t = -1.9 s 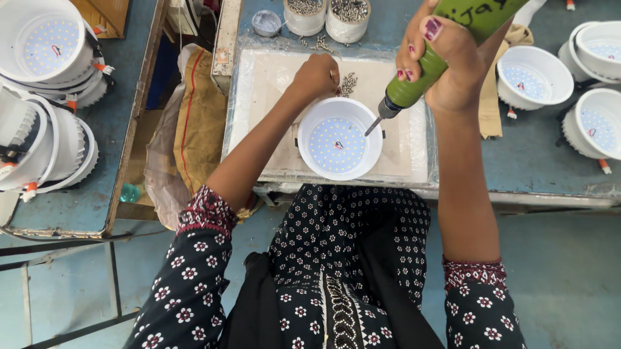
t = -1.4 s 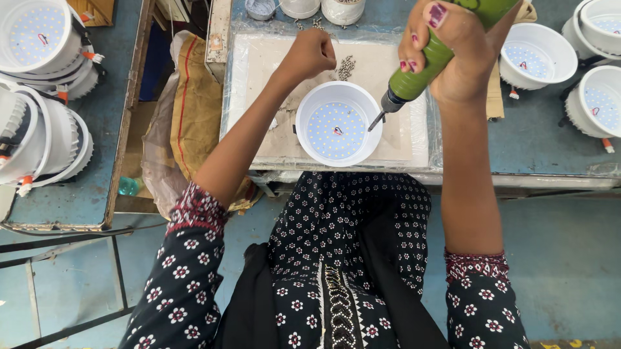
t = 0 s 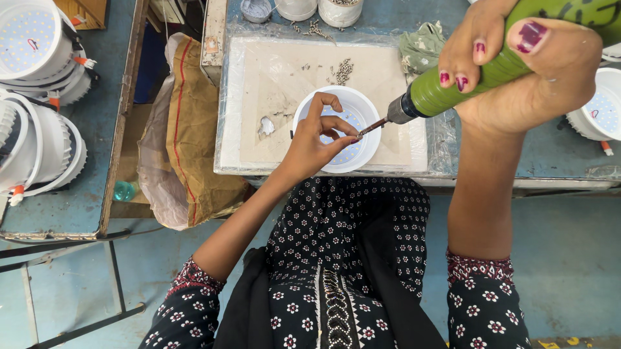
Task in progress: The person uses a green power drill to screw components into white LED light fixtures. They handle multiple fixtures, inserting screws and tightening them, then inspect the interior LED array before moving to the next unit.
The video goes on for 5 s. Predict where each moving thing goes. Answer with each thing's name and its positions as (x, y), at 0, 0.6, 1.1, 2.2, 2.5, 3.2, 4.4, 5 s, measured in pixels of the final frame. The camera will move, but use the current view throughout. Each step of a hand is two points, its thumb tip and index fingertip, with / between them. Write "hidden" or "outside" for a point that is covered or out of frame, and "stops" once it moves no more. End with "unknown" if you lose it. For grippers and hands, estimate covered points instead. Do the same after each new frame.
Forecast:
green power drill: (495, 66) (496, 65) (497, 62) (482, 74) (476, 68) (504, 32) (447, 41) (382, 20)
small metal screw: hidden hidden hidden hidden hidden hidden (329, 121) (316, 113)
left hand: (354, 138)/(338, 109) (351, 136)/(339, 110) (351, 139)/(337, 110) (307, 117)/(310, 111) (307, 116)/(309, 111) (315, 65)/(311, 59) (332, 126)/(318, 89) (306, 105)/(308, 112)
right hand: (540, 37)/(506, 54) (541, 34)/(510, 48) (543, 34)/(509, 60) (416, 93)/(434, 61) (414, 91)/(430, 59) (451, 59)/(464, 17) (491, 1)/(454, 19) (345, 42)/(353, 9)

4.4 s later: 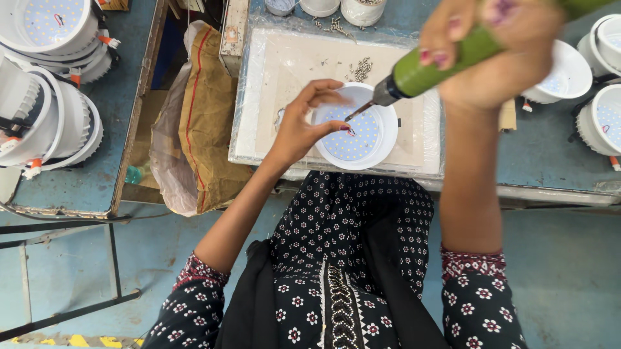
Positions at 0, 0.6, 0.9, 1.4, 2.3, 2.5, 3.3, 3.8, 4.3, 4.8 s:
green power drill: (471, 48) (408, 24) (400, 31) (392, 29) (476, 5) (481, 3) (485, 52) (487, 61) (476, 70) (447, 76)
small metal screw: (346, 119) (335, 110) (334, 110) (334, 110) hidden hidden hidden hidden hidden hidden
small metal screw: hidden hidden hidden hidden hidden hidden hidden (363, 133) (362, 139) (346, 145)
left hand: (346, 126)/(335, 88) (321, 104)/(322, 111) (321, 104)/(321, 113) (320, 104)/(318, 117) (329, 63)/(325, 58) (344, 67)/(343, 57) (359, 106)/(355, 102) (361, 143)/(354, 120) (359, 151)/(353, 109) (328, 109)/(322, 119)
right hand: (517, 11)/(479, 27) (370, 42)/(380, 11) (357, 55)/(366, 26) (347, 57)/(359, 23) (440, 21)/outside (442, 25)/outside (505, 22)/(483, 39) (523, 30)/(488, 62) (494, 43)/(468, 51) (382, 101)/(399, 68)

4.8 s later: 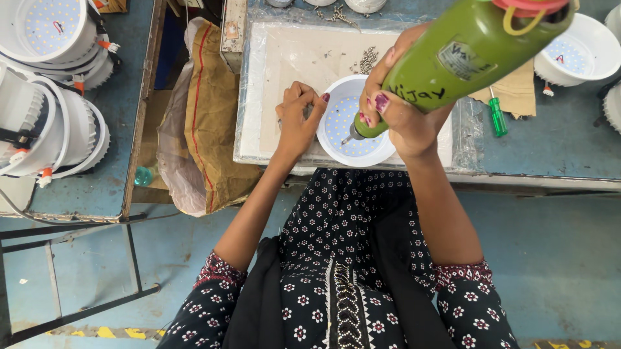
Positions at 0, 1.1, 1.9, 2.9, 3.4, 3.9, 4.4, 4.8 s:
green power drill: (451, 63) (400, 92) (429, 2) (475, 3) outside (503, 47) (515, 65) (510, 69)
right hand: (381, 94)/(398, 55) (342, 123)/(352, 99) (383, 21)/outside (415, 34)/(431, 3) (438, 16)/outside (451, 71)/(468, 32) (460, 84)/(481, 46) (459, 89)/(483, 51)

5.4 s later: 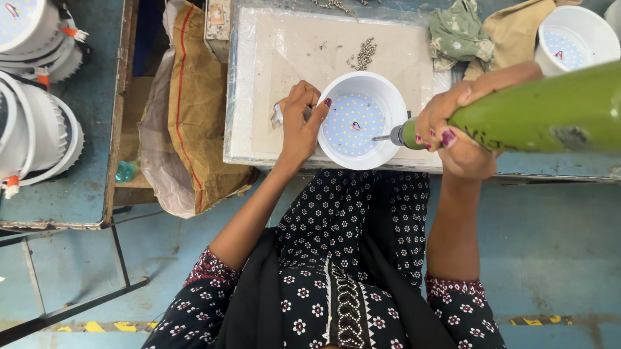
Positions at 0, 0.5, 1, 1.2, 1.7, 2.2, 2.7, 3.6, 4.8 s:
green power drill: (524, 118) (449, 14) (441, 6) (420, 20) (408, 26) outside outside outside outside
white round LED light fixture: (362, 120) (359, 119) (359, 118) (358, 118) (359, 115) (367, 116) (356, 112) (377, 84) (366, 108)
small black cable clamp: hidden hidden hidden hidden hidden hidden hidden (393, 111) (368, 112)
left hand: (329, 103)/(317, 115) (326, 100)/(313, 114) (328, 100)/(316, 113) (326, 99)/(314, 113) (324, 95)/(315, 106) (357, 126)/(360, 123) (354, 119)/(355, 118) (347, 108)/(356, 101) (355, 148)/(323, 88)
right hand: (453, 125)/(470, 98) (383, 44)/outside (375, 32)/outside (360, 46)/outside outside outside (388, 95)/(401, 79) (440, 122)/(429, 105) (387, 54)/(377, 61)

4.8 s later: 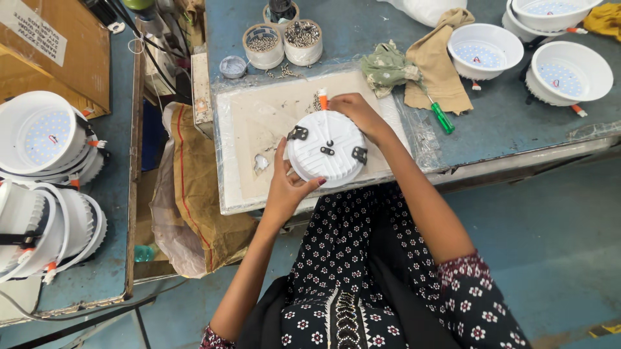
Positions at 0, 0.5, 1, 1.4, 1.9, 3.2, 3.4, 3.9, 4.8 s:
green power drill: (143, 8) (143, 8) (143, 8) (321, 54) (324, 64) (338, 62) (335, 63) (380, 79) (316, 54)
white round LED light fixture: (326, 148) (328, 150) (319, 153) (318, 156) (316, 153) (318, 153) (317, 154) (316, 161) (316, 151)
left hand: (321, 179)/(285, 141) (331, 175)/(290, 141) (332, 170)/(306, 126) (317, 163)/(317, 149) (325, 160)/(323, 150) (327, 161)/(327, 151) (327, 162)/(327, 151) (332, 160)/(329, 152) (329, 156)/(325, 148)
right hand: (332, 106)/(328, 113) (288, 39)/(294, 43) (269, 0)/(278, 13) (347, 10)/(312, 39) (334, 41)/(312, 52) (369, 66)/(324, 71) (390, 60)/(338, 57) (401, 53)/(398, 69) (353, 43)/(315, 59)

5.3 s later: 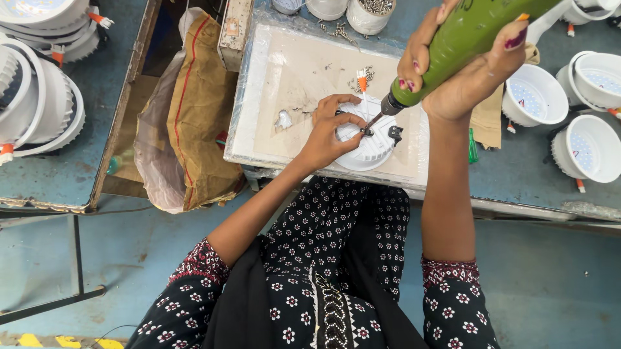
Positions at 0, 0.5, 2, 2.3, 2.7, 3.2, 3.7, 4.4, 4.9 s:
green power drill: (461, 37) (467, 40) hidden (399, 1) (399, 1) (399, 1) (399, 1) (399, 1) hidden
small black cable clamp: (366, 131) (366, 131) (351, 109) (315, 115) (322, 136) (326, 145) (356, 134) stops
left hand: (360, 141)/(363, 130) (360, 140)/(363, 130) (349, 116)/(350, 105) (309, 121)/(310, 113) (315, 141)/(317, 132) (318, 147)/(318, 143) (347, 138)/(347, 127) (346, 139)/(348, 128) (352, 136)/(352, 127)
right hand: (531, 40)/(439, 30) (538, 37)/(452, 28) unknown

